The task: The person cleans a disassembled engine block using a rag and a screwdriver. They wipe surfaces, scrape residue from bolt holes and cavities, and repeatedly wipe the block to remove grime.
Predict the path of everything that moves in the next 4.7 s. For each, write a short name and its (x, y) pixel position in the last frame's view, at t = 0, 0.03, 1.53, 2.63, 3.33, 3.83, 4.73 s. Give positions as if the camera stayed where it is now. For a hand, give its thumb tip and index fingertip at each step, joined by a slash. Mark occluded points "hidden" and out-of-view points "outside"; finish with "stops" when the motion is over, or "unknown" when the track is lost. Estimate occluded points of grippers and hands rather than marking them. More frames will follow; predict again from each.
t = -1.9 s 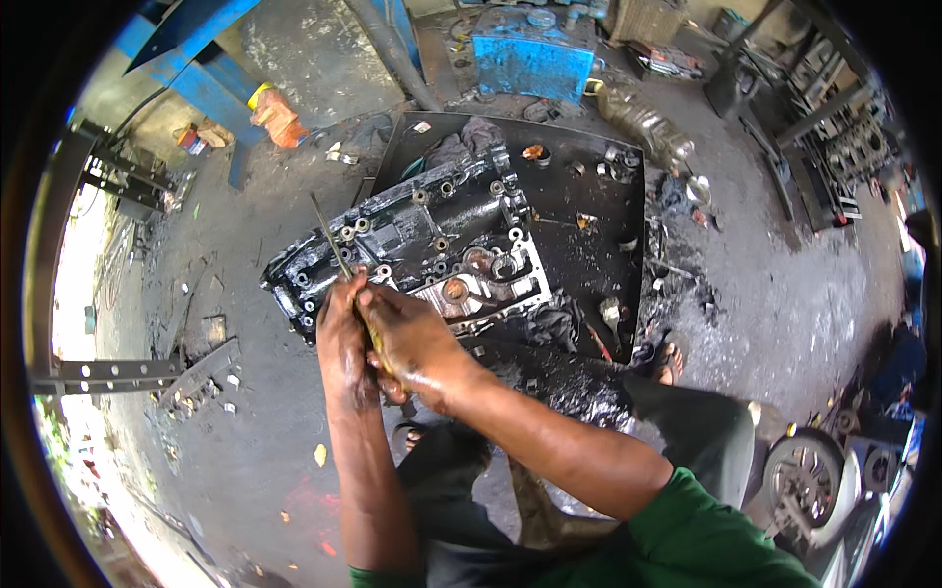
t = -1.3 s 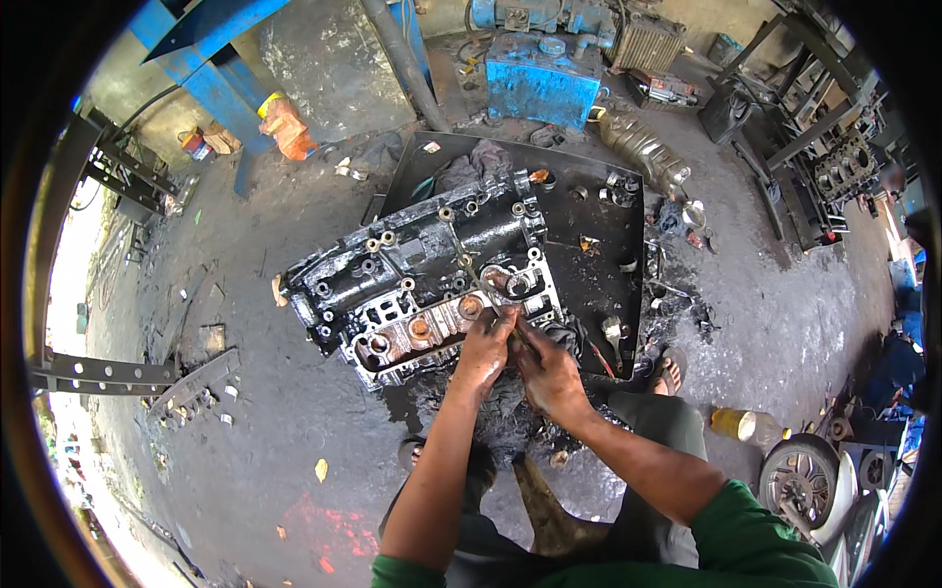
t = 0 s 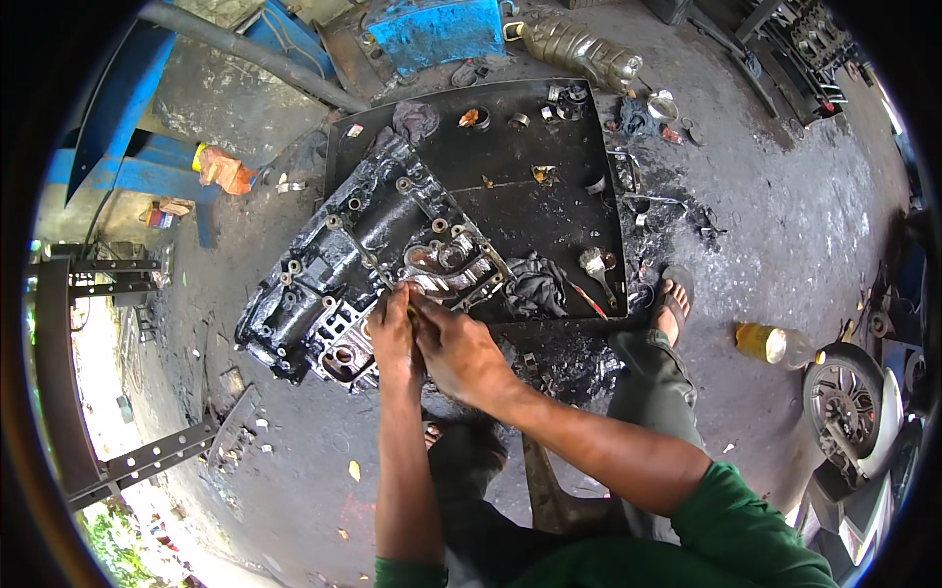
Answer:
long yellow-handled screwdriver: (391, 288) (391, 285) (395, 267) (385, 272) (391, 265) (391, 266) (387, 272)
left hand: (395, 287)/(409, 287) (395, 283)/(410, 283) (390, 256)/(413, 256) (378, 259)/(396, 267) (390, 258)/(402, 265) (383, 256)/(400, 267) (393, 262)/(412, 270)
right hand: (419, 305)/(416, 291) (419, 307)/(417, 294) (419, 289)/(415, 271) (411, 296)/(403, 286) (414, 300)/(395, 281) (410, 296)/(395, 287) (432, 324)/(415, 294)

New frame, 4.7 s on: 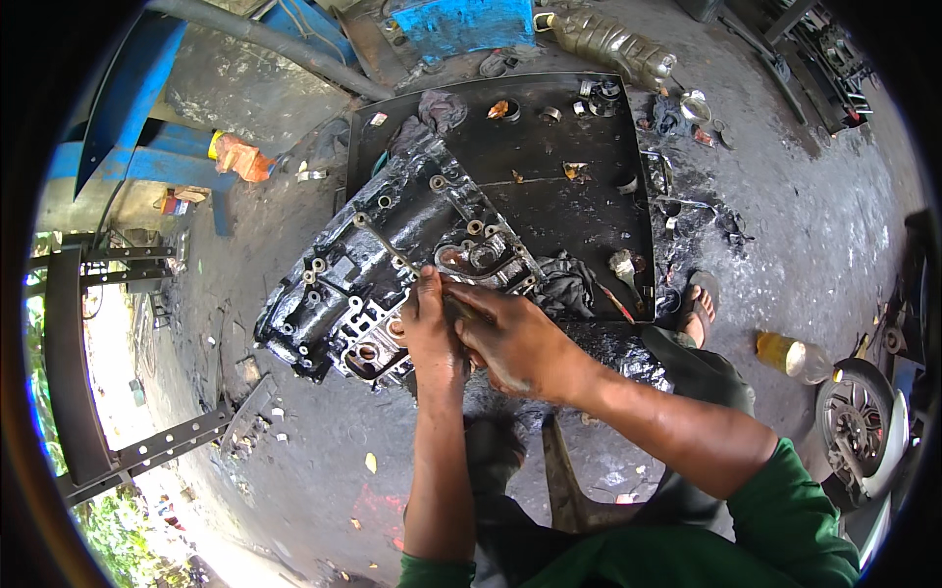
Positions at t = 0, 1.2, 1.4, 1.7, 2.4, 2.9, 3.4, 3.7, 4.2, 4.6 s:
right hand: (469, 335)/(452, 303) (456, 334)/(440, 291) (462, 336)/(452, 310) (450, 337)/(440, 306) (439, 313)/(420, 294) (444, 320)/(435, 291) (447, 331)/(433, 295) (438, 308)/(423, 284) (450, 324)/(437, 300) (451, 331)/(437, 297)

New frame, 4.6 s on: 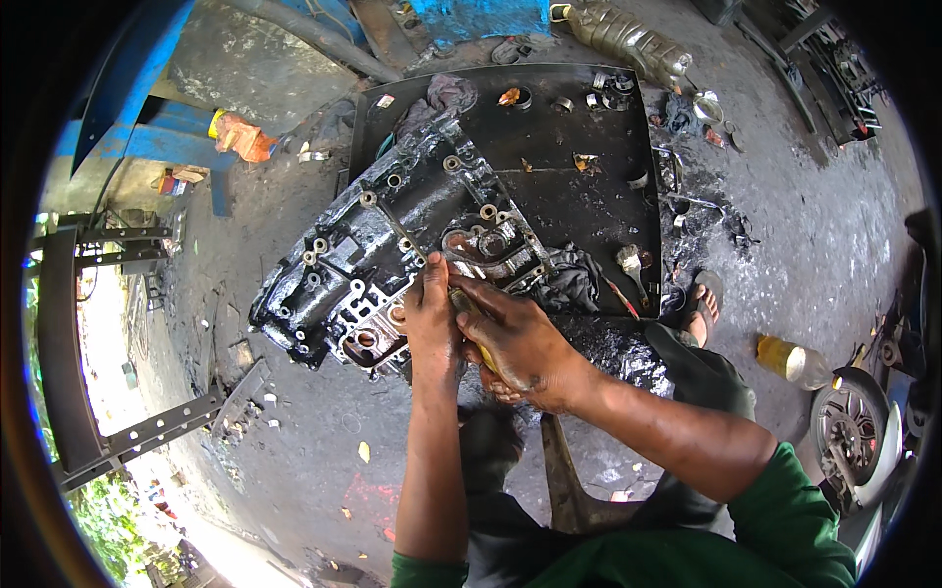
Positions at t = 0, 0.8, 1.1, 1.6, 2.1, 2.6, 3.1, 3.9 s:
left hand: (433, 255)/(452, 271) (426, 242)/(453, 262) (424, 244)/(438, 256) (426, 255)/(452, 271) (426, 243)/(455, 260) (419, 252)/(446, 271) (431, 245)/(456, 260) (421, 241)/(451, 248)
right hand: (462, 319)/(448, 283) (456, 301)/(442, 274) (455, 302)/(443, 269) (455, 317)/(451, 282) (456, 309)/(445, 278) (450, 322)/(444, 285) (452, 295)/(439, 274) (446, 293)/(435, 270)

